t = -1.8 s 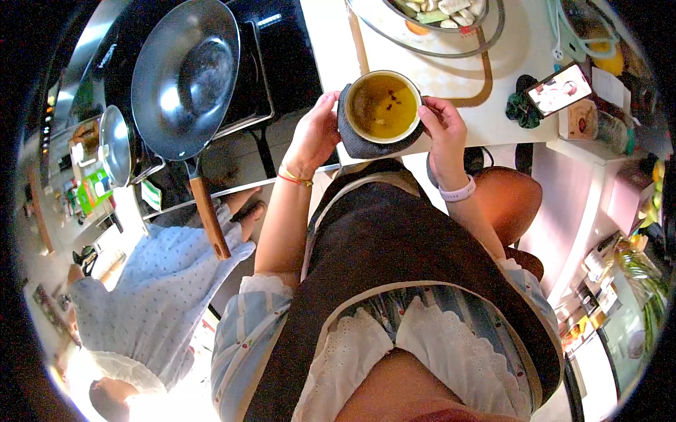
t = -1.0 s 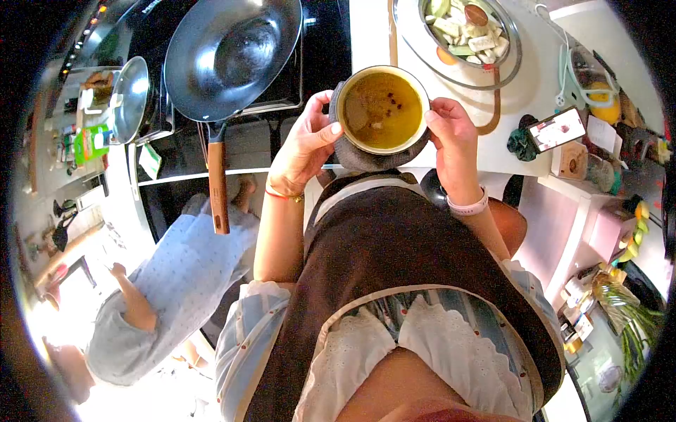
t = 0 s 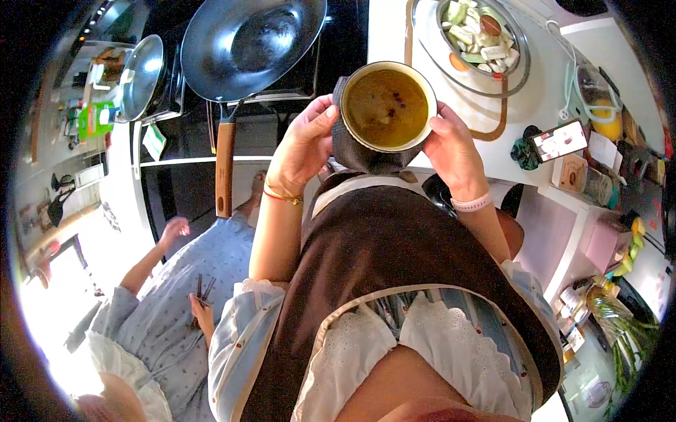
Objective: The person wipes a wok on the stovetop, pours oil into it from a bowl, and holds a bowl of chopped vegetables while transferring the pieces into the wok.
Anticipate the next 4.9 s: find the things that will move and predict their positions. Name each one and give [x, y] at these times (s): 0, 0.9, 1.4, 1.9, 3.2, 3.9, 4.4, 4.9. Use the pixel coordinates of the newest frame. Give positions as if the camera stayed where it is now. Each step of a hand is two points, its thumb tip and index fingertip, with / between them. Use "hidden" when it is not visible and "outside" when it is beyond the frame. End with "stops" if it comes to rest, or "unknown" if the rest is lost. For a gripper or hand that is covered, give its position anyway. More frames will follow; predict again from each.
small cream bowl of oil: [388, 107] [380, 108] [371, 105] [358, 101] [346, 105] [258, 87] [214, 80] [172, 68]
dark grey cloth: [361, 154] [348, 149] [341, 146] [330, 149] [321, 157] [244, 148] [198, 134] [163, 118]
left hand: [333, 107]/[343, 96] [325, 113]/[333, 112] [319, 118]/[340, 112] [306, 122]/[326, 110] [303, 133]/[322, 115] [217, 116]/[236, 99] [176, 100]/[193, 86] [136, 91]/[152, 79]
right hand: [433, 116]/[420, 102] [424, 116]/[418, 96] [416, 111]/[406, 93] [405, 101]/[393, 87] [397, 103]/[393, 71] [311, 65]/[294, 59] [248, 72]/[255, 67] [270, 100]/[266, 96]

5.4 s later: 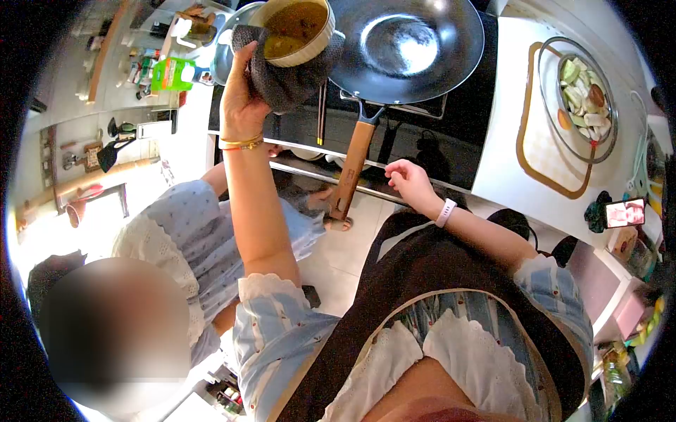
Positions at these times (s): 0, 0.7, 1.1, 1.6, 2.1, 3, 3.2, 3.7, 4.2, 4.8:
small cream bowl of oil: [295, 31] [341, 24] [348, 23] [334, 8] outside [318, 10] [308, 8] [276, 14] [281, 15] [408, 7]
dark grey cloth: [282, 82] [308, 59] [310, 55] [310, 51] [312, 49] [308, 64] [295, 55] [260, 50] [251, 61] [364, 72]
green and white striped dishcloth: [244, 113] [244, 113] [244, 113] [244, 113] [244, 113] [244, 113] [244, 113] [238, 115] [282, 135] outside
left hand: [248, 43]/[266, 35] [306, 19]/[313, 21] [315, 12]/[319, 17] [297, 9]/[309, 13] [289, 3]/outside [279, 28]/[296, 22] [273, 23]/[294, 17] [243, 27]/[273, 22] [239, 28]/[263, 18] [342, 4]/[370, 2]
right hand: [392, 174]/[388, 171] [434, 173]/[430, 169] [443, 172]/[438, 168] [448, 173]/[442, 171] [447, 186]/[441, 187] [384, 174]/[374, 172] [301, 173]/[294, 156] [256, 125]/[264, 121] [272, 142]/[276, 139] [474, 24]/outside

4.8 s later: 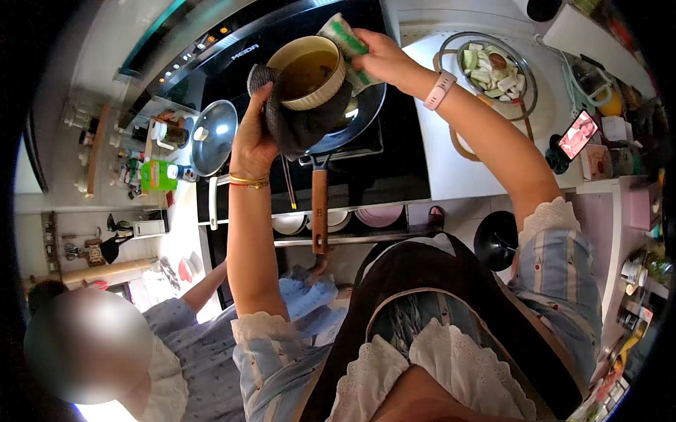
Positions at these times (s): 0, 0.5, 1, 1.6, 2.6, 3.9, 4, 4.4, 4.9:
small cream bowl of oil: [307, 73] [385, 59] [420, 63] [448, 85] [422, 144] [404, 142] stops
dark grey cloth: [296, 123] [374, 111] [400, 113] [419, 129] [417, 179] [416, 181] [420, 180] [424, 194] [455, 179]
green and white striped dishcloth: [349, 47] [434, 52] [467, 114] [476, 104] [482, 138] stops
left hand: [270, 84]/[287, 79] [359, 61]/[363, 58] [401, 65]/[397, 61] [428, 84]/[424, 80] [408, 158]/[409, 155] [402, 161]/[406, 163] [405, 162]/[410, 162] [416, 185]/[426, 182] [439, 209]/[435, 201]
right hand: [354, 64]/[339, 42] [437, 74]/[436, 42] [467, 133]/[471, 99] [480, 107]/[471, 94] [489, 135]/[494, 123] [449, 153]/[448, 149] [444, 154]/[442, 151] [444, 166]/[437, 171] [456, 182]/[458, 170]

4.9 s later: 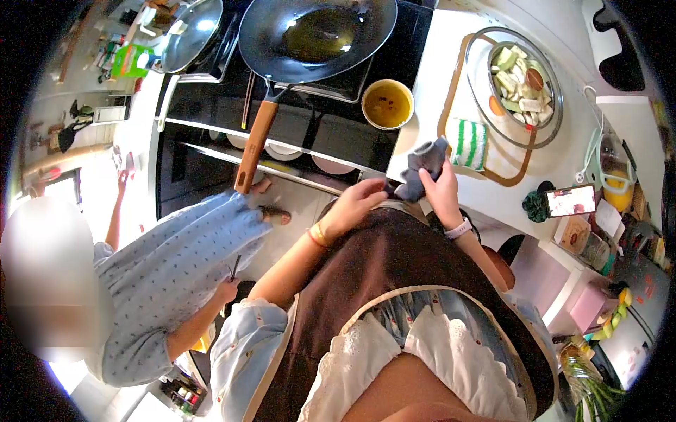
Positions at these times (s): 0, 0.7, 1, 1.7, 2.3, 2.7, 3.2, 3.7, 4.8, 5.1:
dark grey cloth: [423, 167] [343, 157] [408, 151] [426, 149] stops
dark wok with wooden handle: [318, 30] [318, 30] [318, 30] [327, 16] [324, 11] [292, 15] [287, 31] [311, 18] [280, 19] [299, 20]
left hand: [384, 195]/[386, 183] [299, 202]/[306, 203] [239, 147]/[267, 146] [227, 131]/[234, 133] [270, 171]/[275, 166] [252, 180]/[254, 173] [191, 179]/[200, 175] [263, 184]/[269, 177] [189, 172]/[196, 168] [215, 182]/[224, 175]
right hand: [420, 173]/[429, 161] [355, 163]/[349, 150] [409, 166]/[417, 144] [421, 191]/[433, 174] unknown

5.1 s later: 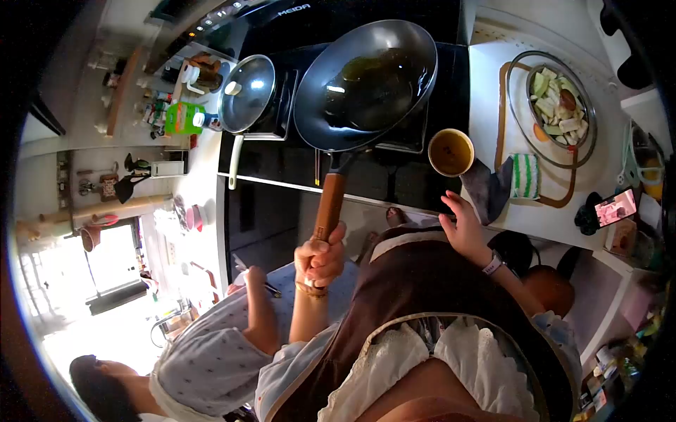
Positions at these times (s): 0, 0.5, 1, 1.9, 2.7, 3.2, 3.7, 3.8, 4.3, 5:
dark wok with wooden handle: [365, 85] [396, 77] [365, 88] [363, 72] stops
left hand: [322, 247]/[329, 240] [376, 260]/[378, 251] [360, 251]/[362, 243] [334, 194]/[366, 190] [326, 302]/[335, 292] [309, 327]/[311, 320] [238, 274]/[244, 268] [234, 269]/[240, 263] [240, 290]/[243, 285] [221, 309]/[224, 307]
right hand: [441, 218]/[446, 198] [475, 233]/[479, 214] [475, 260]/[473, 243] [501, 268]/[494, 264] [389, 291]/[395, 282] [202, 303]/[200, 294] [204, 302]/[202, 299] [209, 303]/[210, 303] [221, 328]/[225, 331] [220, 292]/[225, 291]

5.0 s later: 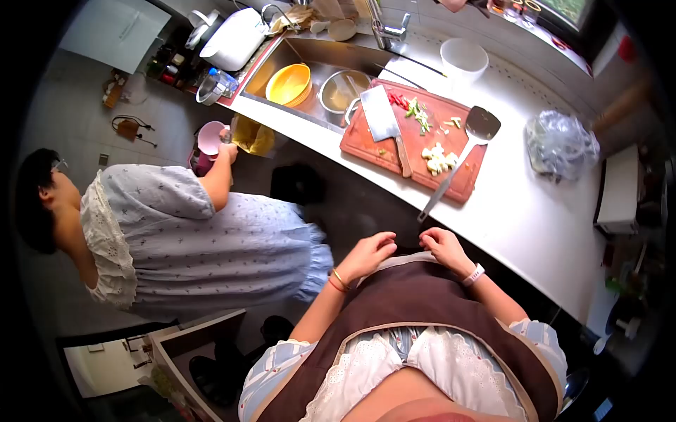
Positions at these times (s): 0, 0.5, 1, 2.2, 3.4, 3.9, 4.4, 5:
left hand: [393, 246]/[394, 236] [363, 126]/[367, 129] [383, 101]/[385, 107] unknown
right hand: [425, 236]/[422, 239] [446, 191]/[441, 193] [407, 213]/[407, 215] outside outside outside outside outside

